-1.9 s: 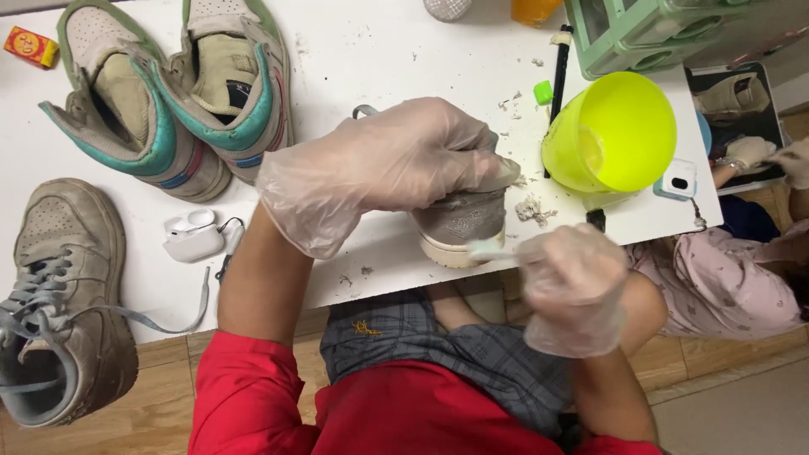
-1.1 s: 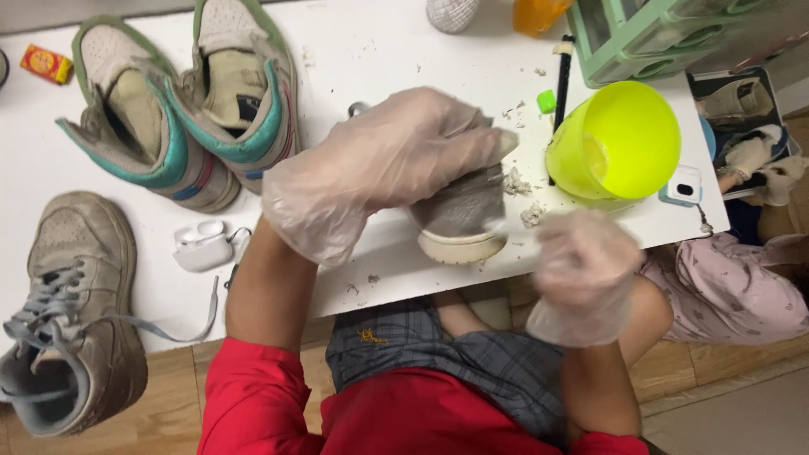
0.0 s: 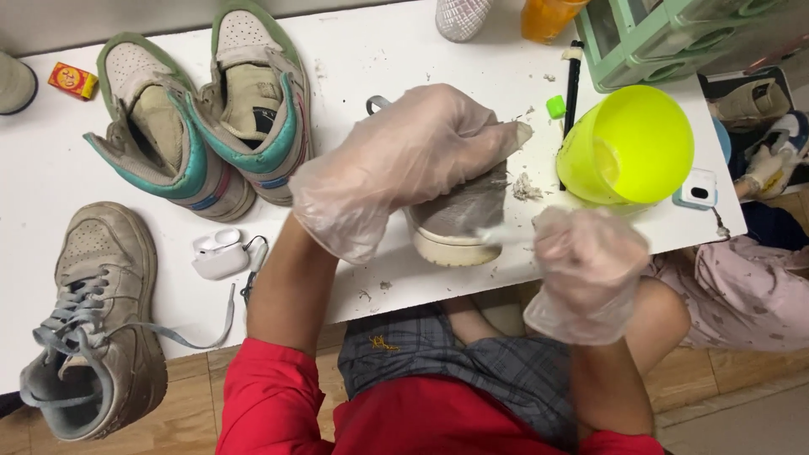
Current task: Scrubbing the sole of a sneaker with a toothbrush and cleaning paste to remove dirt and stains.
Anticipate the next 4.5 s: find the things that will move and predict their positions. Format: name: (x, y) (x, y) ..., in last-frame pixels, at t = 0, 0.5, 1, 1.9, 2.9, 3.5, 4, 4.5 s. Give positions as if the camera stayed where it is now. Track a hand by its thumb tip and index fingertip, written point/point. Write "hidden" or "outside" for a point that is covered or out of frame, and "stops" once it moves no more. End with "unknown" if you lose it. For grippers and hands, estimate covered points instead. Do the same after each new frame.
gray sneaker with cream sole: (459, 206) (461, 210) (457, 199) (463, 211) (457, 209) (406, 201) (404, 198) (396, 195)
white toothbrush: (525, 235) (507, 211) (505, 245) (529, 215) (521, 248) (478, 229) (501, 200) (457, 246)
left hand: (523, 131)/(450, 165) (533, 137)/(463, 180) (517, 122)/(441, 152) (537, 132)/(483, 186) (527, 137)/(454, 167) (490, 127)/(419, 165) (498, 124)/(420, 155) (484, 123)/(406, 153)
right hand: (568, 213)/(561, 228) (544, 187)/(555, 224) (539, 229)/(556, 270) (603, 191)/(592, 244) (570, 221)/(576, 262) (526, 206)/(522, 238) (539, 162)/(528, 173) (508, 205)/(486, 204)

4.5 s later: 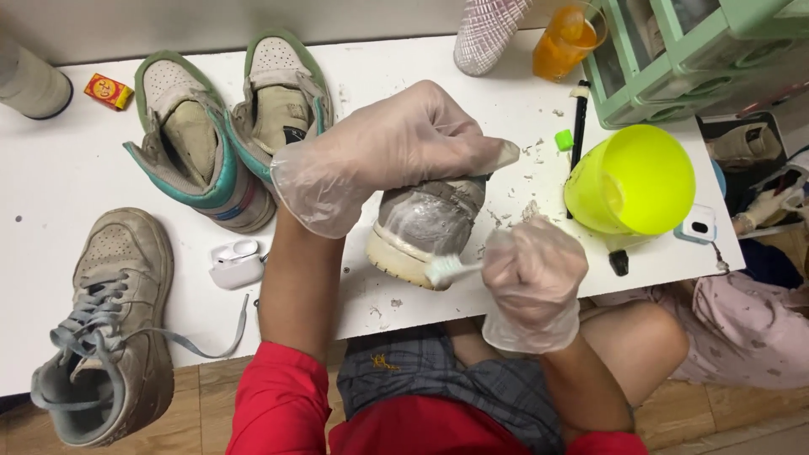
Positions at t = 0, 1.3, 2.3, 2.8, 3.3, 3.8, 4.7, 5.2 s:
gray sneaker with cream sole: (429, 215) (434, 207) (444, 219) (483, 231) (503, 231) (513, 217) (522, 166) (520, 146)
white toothbrush: (475, 267) (476, 260) (483, 277) (573, 225) (532, 271) (545, 237) (569, 207) (586, 190)
left hand: (514, 153)/(441, 177) (517, 141)/(436, 159) (530, 155)/(481, 193) (574, 149)/(495, 182) (581, 138)/(521, 186) (585, 174)/(524, 176) (570, 90)/(526, 121) (547, 85)/(502, 99)
right hand: (525, 230)/(506, 228) (533, 232)/(527, 218) (536, 242)/(518, 234) (655, 199)/(651, 261) (523, 268)/(609, 284) (551, 212)/(638, 251) (604, 190)/(660, 254) (642, 168)/(663, 228)

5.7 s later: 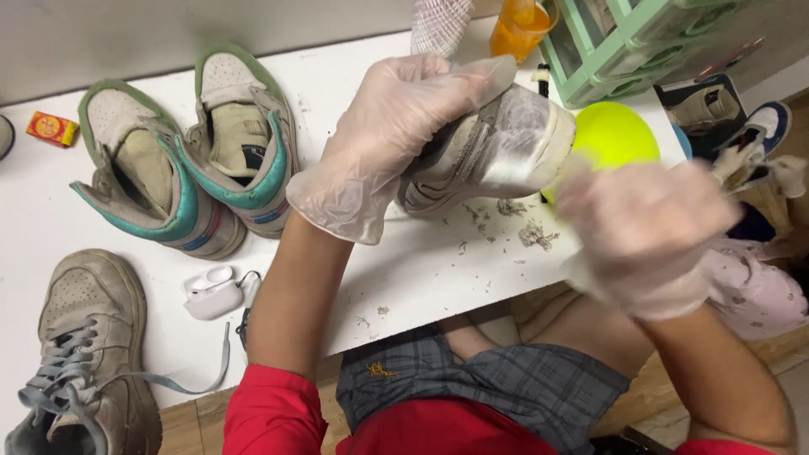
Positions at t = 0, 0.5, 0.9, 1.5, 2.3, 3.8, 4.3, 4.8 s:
gray sneaker with cream sole: (483, 145) (478, 135) (469, 120) (482, 173) (504, 185) (496, 176) (494, 201) (497, 186)
white toothbrush: (546, 181) (541, 174) (521, 167) (525, 197) (608, 185) (599, 170) (579, 183) (582, 193)
left hand: (498, 76)/(455, 106) (487, 58)/(433, 91) (461, 48)/(420, 79) (488, 126)/(450, 202) (545, 120)/(514, 178) (535, 101)/(473, 151) (537, 136)/(482, 179) (529, 115)/(481, 160)
right hand: (608, 169)/(626, 198) (587, 154)/(611, 201) (556, 152)/(585, 194) (532, 198)/(597, 196) (675, 151)/(699, 186) (763, 132)/(724, 171) (662, 126)/(668, 192) (682, 164)/(669, 210)

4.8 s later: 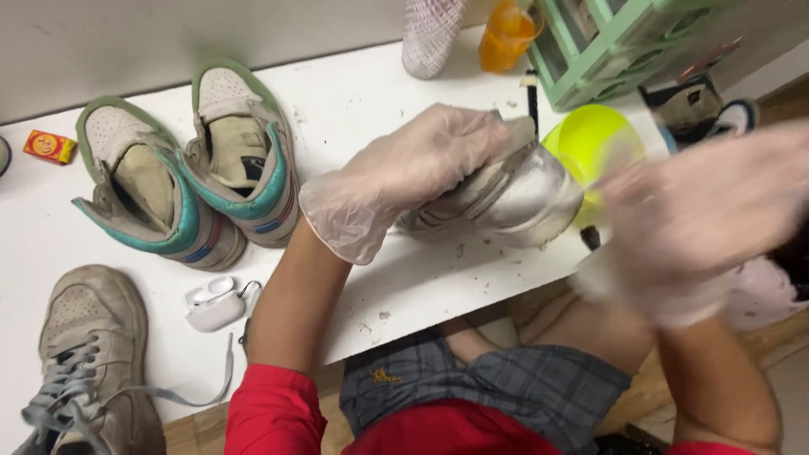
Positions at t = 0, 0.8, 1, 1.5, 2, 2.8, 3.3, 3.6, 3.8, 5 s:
gray sneaker with cream sole: (493, 190) (492, 161) (489, 161) (496, 146) (492, 142) (493, 145) (492, 141) (489, 147) (494, 143) (486, 172)
white toothbrush: (575, 193) (522, 217) (601, 152) (590, 159) (585, 155) (545, 181) (517, 198) (569, 174) (530, 194) (536, 201)
left hand: (522, 121)/(477, 165) (518, 77)/(523, 132) (512, 80)/(508, 125) (509, 63)/(474, 125) (500, 62)/(472, 115) (500, 62)/(455, 122) (504, 58)/(455, 139) (508, 56)/(455, 140) (511, 61)/(456, 143) (526, 91)/(481, 152)
right hand: (669, 163)/(659, 207) (616, 172)/(725, 160) (679, 123)/(744, 198) (657, 150)/(696, 173) (681, 127)/(676, 175) (635, 130)/(703, 128) (711, 184)/(706, 199) (681, 158)/(687, 189) (589, 169)/(619, 204) (657, 128)/(671, 161)

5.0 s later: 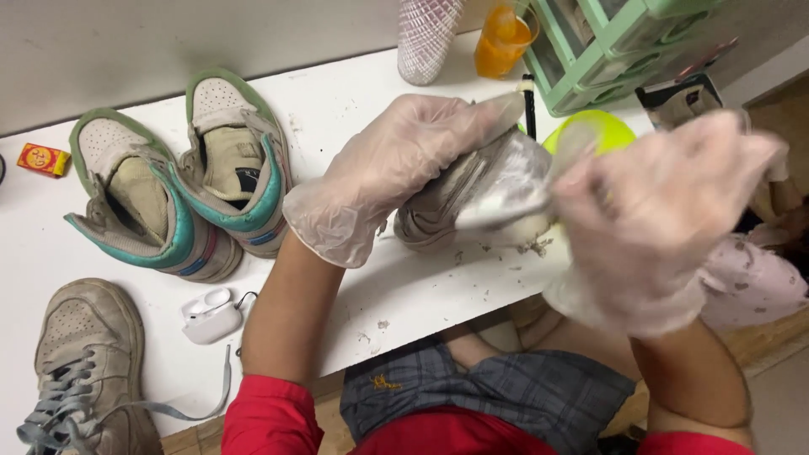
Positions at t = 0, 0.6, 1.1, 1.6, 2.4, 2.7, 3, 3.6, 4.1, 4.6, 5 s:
gray sneaker with cream sole: (478, 181) (489, 186) (483, 185) (480, 185) (482, 172) (488, 174) (486, 164) (485, 156) stops
white toothbrush: (531, 206) (565, 186) (542, 207) (508, 223) (569, 163) (597, 154) (562, 181) (534, 191) (561, 175) (580, 161) (511, 202)
left hand: (516, 99)/(473, 160) (517, 98)/(461, 160) (503, 105)/(433, 149) (509, 100)/(440, 150) (498, 87)/(502, 134) (503, 85)/(529, 114) (495, 73)/(462, 136) (492, 65)/(464, 123) (488, 58)/(446, 124) (487, 51)/(426, 120) (487, 58)/(429, 122)
right hand: (652, 131)/(667, 164) (650, 136)/(668, 176) (639, 155)/(634, 199) (601, 148)/(658, 159) (673, 128)/(652, 158) (726, 109)/(680, 156) (674, 137)/(648, 191) (635, 138)/(679, 136) (662, 153)/(641, 196) (688, 165)/(667, 173) (599, 156)/(693, 159)

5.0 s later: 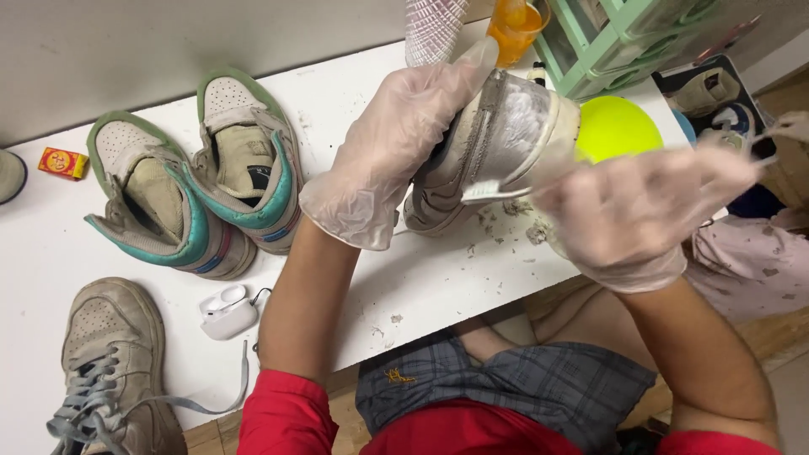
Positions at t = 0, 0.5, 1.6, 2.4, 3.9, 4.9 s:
white toothbrush: (521, 192) (544, 178) (519, 190) (517, 188) (525, 180) (528, 179)
left hand: (493, 43)/(435, 112) (486, 41)/(486, 106) (484, 40)/(448, 108) (484, 39)/(430, 109) (506, 71)/(473, 124) (500, 52)/(465, 111)
right hand: (611, 143)/(711, 143) (653, 147)/(654, 165) (601, 137)/(702, 138) (592, 144)/(713, 137) (638, 120)/(684, 138) (623, 139)/(618, 186)

